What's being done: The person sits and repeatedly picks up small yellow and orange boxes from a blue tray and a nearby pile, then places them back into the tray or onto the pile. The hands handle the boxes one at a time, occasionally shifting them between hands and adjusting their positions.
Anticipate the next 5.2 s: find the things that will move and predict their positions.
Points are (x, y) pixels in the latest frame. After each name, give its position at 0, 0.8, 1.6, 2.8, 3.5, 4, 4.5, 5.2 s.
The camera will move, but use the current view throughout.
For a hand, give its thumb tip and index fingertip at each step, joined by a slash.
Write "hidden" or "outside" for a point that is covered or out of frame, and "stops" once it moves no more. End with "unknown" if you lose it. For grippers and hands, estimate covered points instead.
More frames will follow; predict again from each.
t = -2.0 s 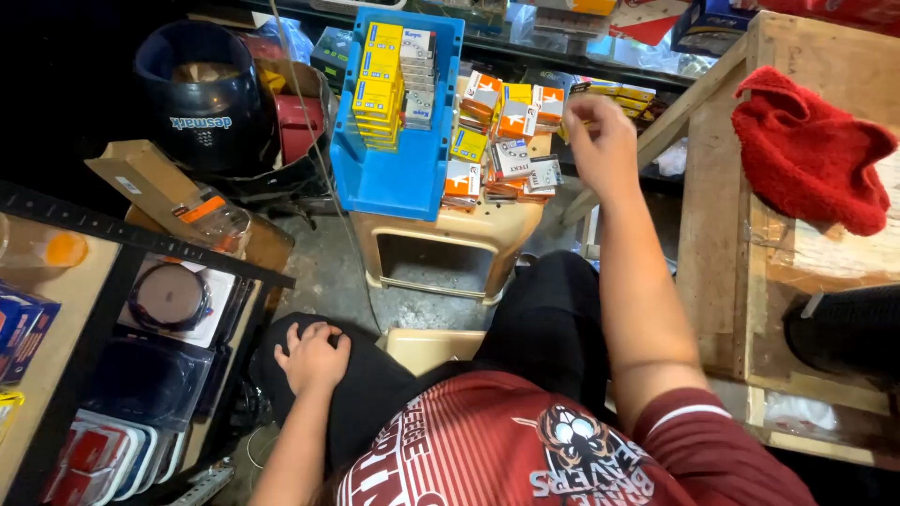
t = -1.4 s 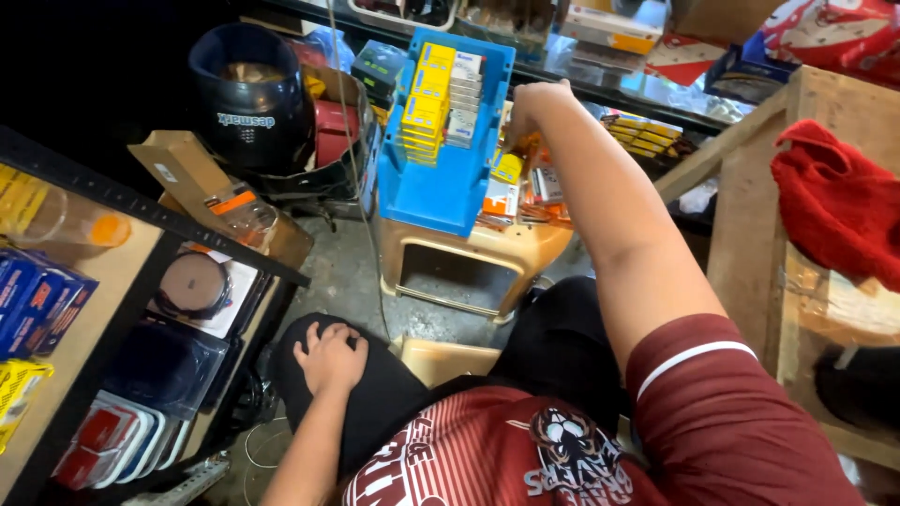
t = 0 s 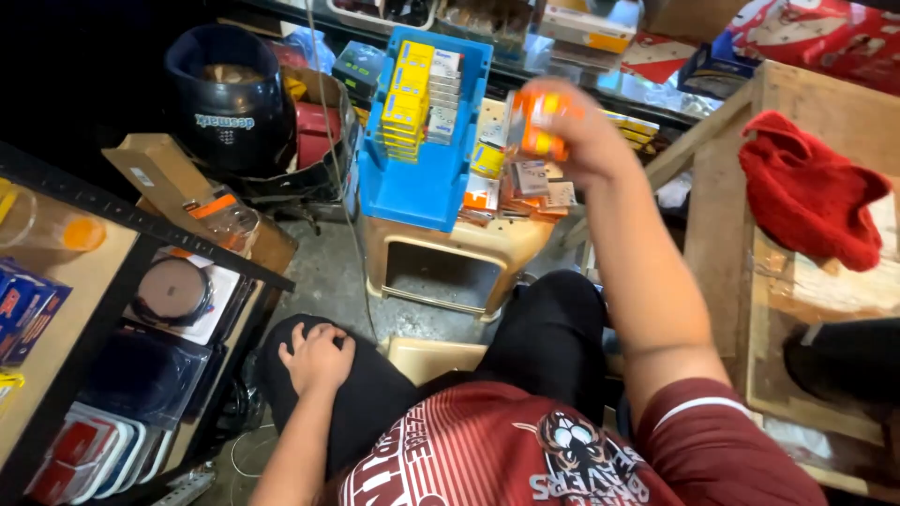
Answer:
stack of orange and white boxes: (541, 124) (476, 328) (477, 365) (541, 318) (539, 311) stops
small yellow box: hidden (488, 325) (471, 322) (410, 241) (450, 190) (439, 180) (413, 169) (415, 174)
left hand: (347, 342)/(341, 341) (491, 362)/(480, 307) (487, 405)/(497, 353) (417, 258)/(415, 213) (435, 197)/(427, 180) (428, 182)/(432, 182) (410, 182)/(410, 187) (418, 199)/(417, 180)
right hand: (545, 127)/(526, 95) (480, 316)/(465, 301) (476, 316)/(454, 296) (556, 312)/(528, 289) (557, 304)/(524, 285) stops

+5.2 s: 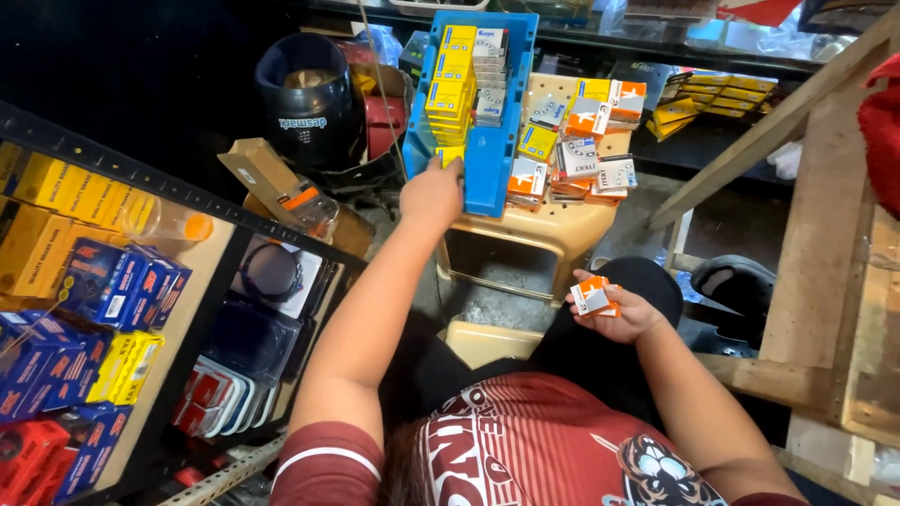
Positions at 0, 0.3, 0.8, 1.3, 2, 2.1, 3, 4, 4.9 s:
small yellow box: (450, 157) (456, 165) (464, 155) (468, 167) (453, 159) (451, 156) (444, 163) stops
small yellow box: (537, 142) (537, 142) (537, 142) (537, 142) (537, 142) (537, 142) hidden hidden (504, 98)
left hand: (458, 182)/(458, 163) (469, 189)/(466, 185) (468, 175)/(467, 141) (476, 182)/(469, 157) (452, 177)/(451, 170) (449, 177)/(448, 167) (543, 98)/(544, 100) (530, 119)/(527, 128) (521, 117)/(494, 88)

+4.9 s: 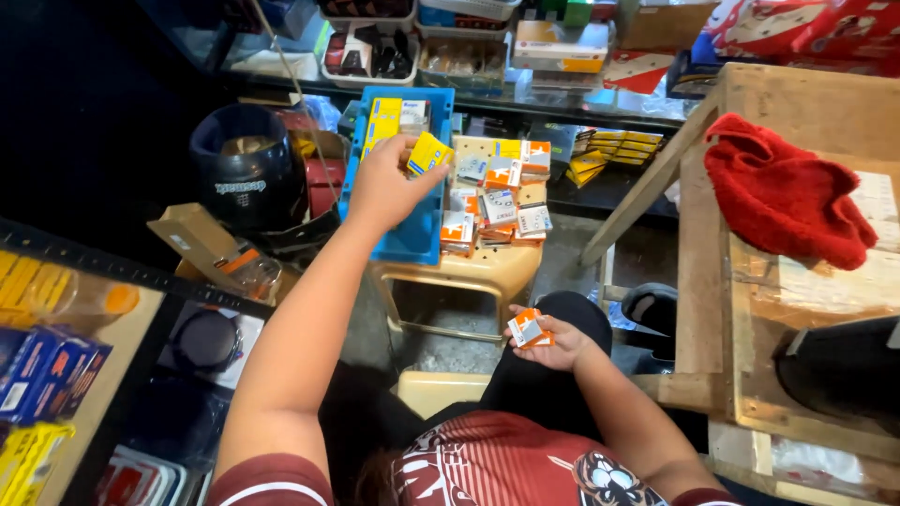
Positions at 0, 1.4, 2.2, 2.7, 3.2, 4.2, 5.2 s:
small yellow box: (429, 155) (388, 199) (389, 212) (395, 217) (378, 215) hidden hidden
left hand: (445, 170)/(420, 146) (407, 222)/(376, 182) (414, 232)/(381, 185) (412, 230)/(384, 187) (382, 215)/(372, 186) (378, 202)/(378, 204) (488, 147)/(500, 140)

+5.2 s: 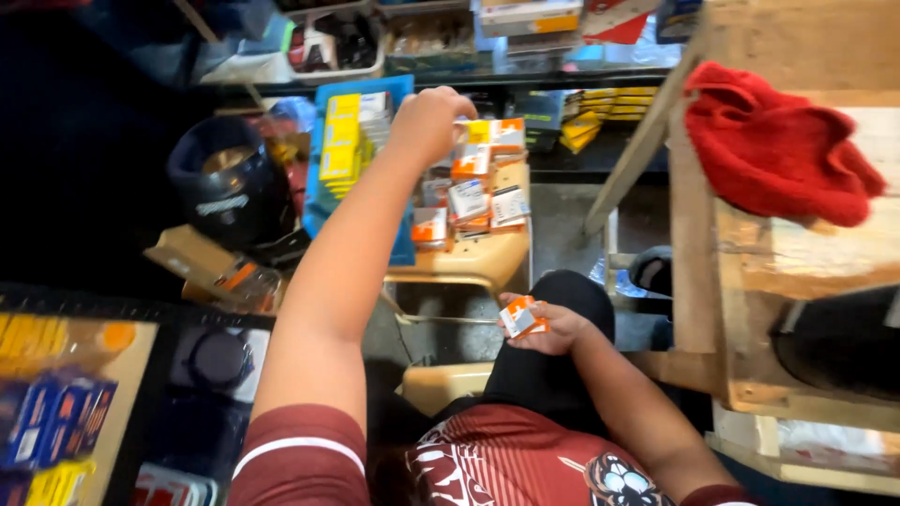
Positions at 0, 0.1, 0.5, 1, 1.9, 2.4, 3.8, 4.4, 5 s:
small yellow box: (478, 132) (478, 132) (478, 132) (465, 137) (469, 103) (382, 202) (317, 301) (300, 279) (327, 235)
left hand: (458, 130)/(469, 120) (464, 131)/(476, 124) (459, 151)/(463, 133) (451, 163)/(453, 131) (457, 131)/(455, 89) (388, 231)/(378, 172) (347, 287)/(364, 283) (336, 267)/(324, 262) (344, 237)/(338, 224)
right hand: (536, 313)/(505, 297) (530, 312)/(500, 299) (522, 320)/(493, 306) (519, 322)/(492, 308) (523, 316)/(494, 305) (530, 307)/(499, 293) stops

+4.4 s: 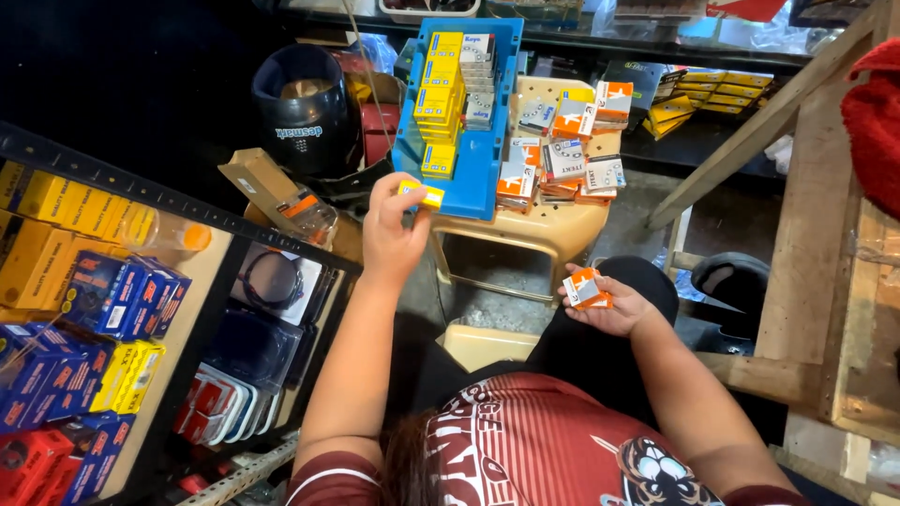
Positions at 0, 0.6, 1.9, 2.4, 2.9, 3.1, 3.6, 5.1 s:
stack of orange and white boxes: (586, 290) (583, 291) (580, 293) (581, 295) (580, 294) (580, 294) (580, 293) (559, 310)
small yellow box: (420, 194) (437, 161) (434, 163) (432, 160) (428, 157) (428, 158) (427, 158) hidden
left hand: (428, 201)/(424, 190) (436, 174)/(435, 159) (432, 179)/(434, 178) (440, 185)/(448, 174) (437, 185)/(444, 172) (437, 186)/(445, 172) (436, 185)/(445, 169) (542, 126)/(539, 109)
right hand: (599, 277)/(568, 263) (596, 279)/(565, 265) (595, 281)/(563, 267) (593, 282)/(563, 268) (593, 281)/(563, 268) (593, 281)/(562, 268) (593, 282)/(561, 268) (572, 301)/(544, 284)

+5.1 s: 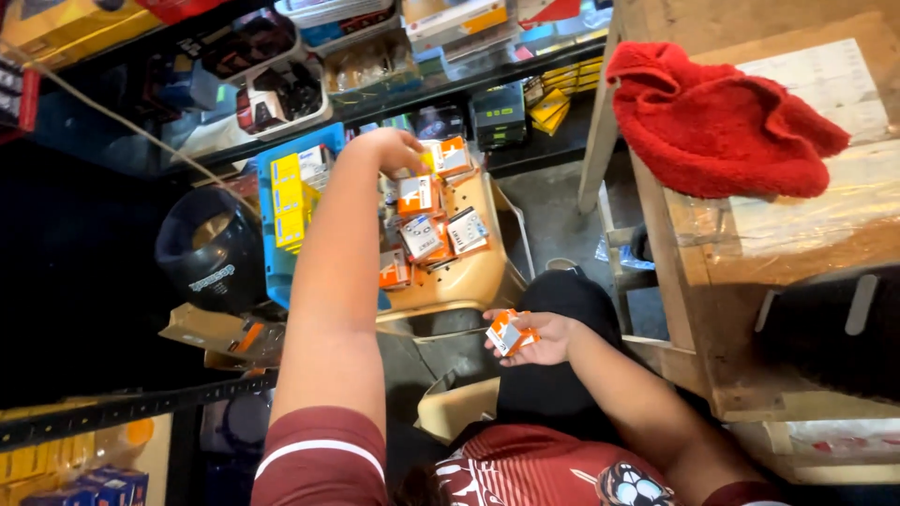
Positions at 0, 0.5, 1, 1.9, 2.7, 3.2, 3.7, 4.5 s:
stack of orange and white boxes: (509, 333) (512, 333) (509, 326) (507, 376) (501, 374) (496, 362) stops
small yellow box: (426, 160) (422, 160) (366, 91) (466, 381) (437, 384) (440, 370) (438, 367) (446, 362)
small yellow box: hidden hidden (379, 98) (460, 345) (450, 347) (406, 354) (389, 359) (315, 257)
left hand: (425, 169)/(420, 152) (421, 179)/(412, 168) (391, 105)/(364, 86) (474, 349)/(465, 345) (461, 353)/(458, 347) (401, 354)/(408, 342) (381, 364)/(386, 338) (335, 270)/(307, 245)
right hand: (516, 321)/(488, 313) (516, 320)/(488, 313) (516, 313)/(489, 308) (502, 398)/(482, 363) (485, 376)/(465, 335) (489, 353)/(470, 319) stops

